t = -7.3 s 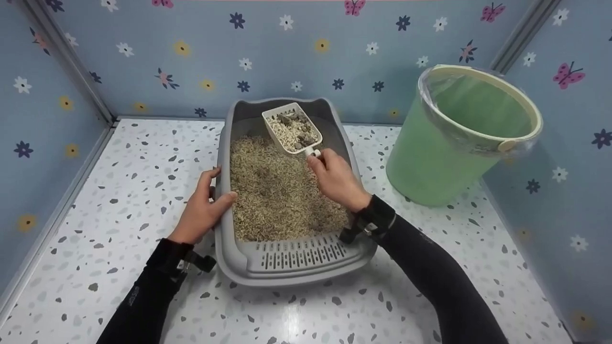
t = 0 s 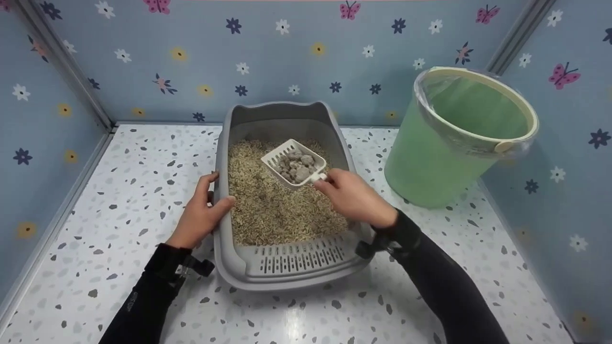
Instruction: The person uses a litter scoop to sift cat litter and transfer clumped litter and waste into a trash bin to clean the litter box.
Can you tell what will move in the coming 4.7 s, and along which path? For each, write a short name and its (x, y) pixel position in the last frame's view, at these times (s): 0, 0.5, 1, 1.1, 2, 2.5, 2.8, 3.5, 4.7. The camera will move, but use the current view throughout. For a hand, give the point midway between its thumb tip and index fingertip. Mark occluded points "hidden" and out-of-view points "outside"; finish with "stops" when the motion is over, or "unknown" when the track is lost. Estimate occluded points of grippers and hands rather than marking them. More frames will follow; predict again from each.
white slotted litter scoop: (295, 164) (296, 165) (296, 165) (301, 172) (303, 165) (324, 140) (355, 117) (436, 85) (463, 95)

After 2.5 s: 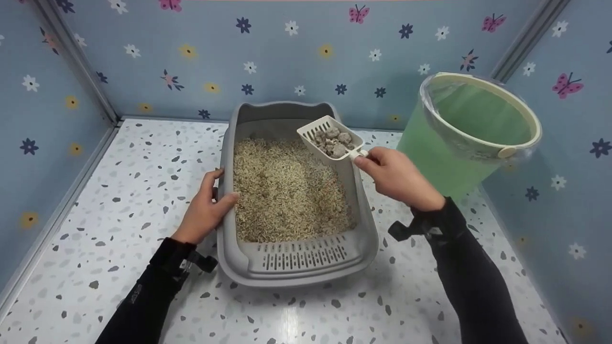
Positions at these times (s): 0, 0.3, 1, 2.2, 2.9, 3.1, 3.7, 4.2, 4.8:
white slotted litter scoop: (332, 140) (363, 117) (444, 88) (470, 100) (466, 94) (469, 93) (354, 114) (317, 154) (328, 163)
right hand: (355, 162) (382, 141) (449, 111) (473, 124) (487, 119) (485, 118) (373, 133) (328, 142) (323, 131)

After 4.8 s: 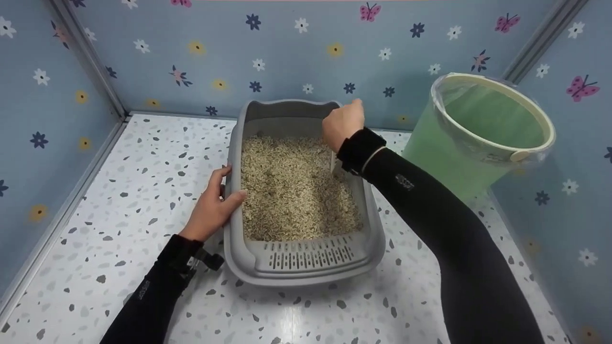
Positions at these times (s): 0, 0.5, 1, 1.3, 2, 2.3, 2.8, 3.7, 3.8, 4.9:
white slotted litter scoop: (336, 162) (325, 151) (302, 139) (292, 141) (277, 139) (281, 140) (269, 137) (278, 131) stops
right hand: (331, 130) (322, 116) (305, 117) (299, 120) (285, 122) (288, 123) (276, 118) (288, 113) stops

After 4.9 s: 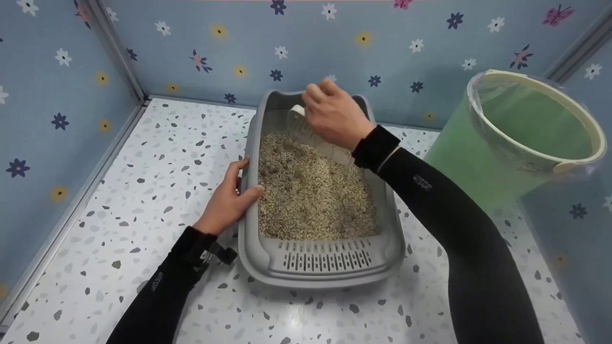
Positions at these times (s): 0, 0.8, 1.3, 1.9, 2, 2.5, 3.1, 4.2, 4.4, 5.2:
white slotted litter scoop: (300, 124) (320, 133) (301, 130) (315, 155) (314, 157) (301, 148) (291, 149) (281, 157) (282, 151) (304, 128)
right hand: (313, 108) (320, 107) (303, 108) (323, 136) (324, 142) (309, 130) (299, 133) (299, 153) (306, 150) (328, 142)

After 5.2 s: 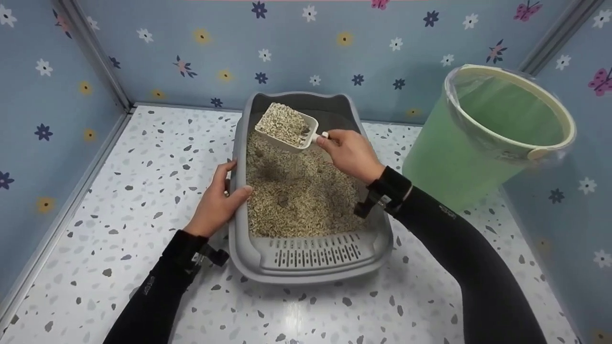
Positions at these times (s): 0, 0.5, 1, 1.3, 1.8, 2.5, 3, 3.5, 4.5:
white slotted litter scoop: (289, 128) (306, 116) (314, 110) (314, 106) (311, 100) (308, 105) (329, 163) (327, 167) (320, 112)
right hand: (313, 141) (329, 144) (330, 140) (327, 134) (325, 128) (325, 136) (354, 164) (354, 166) (338, 139)

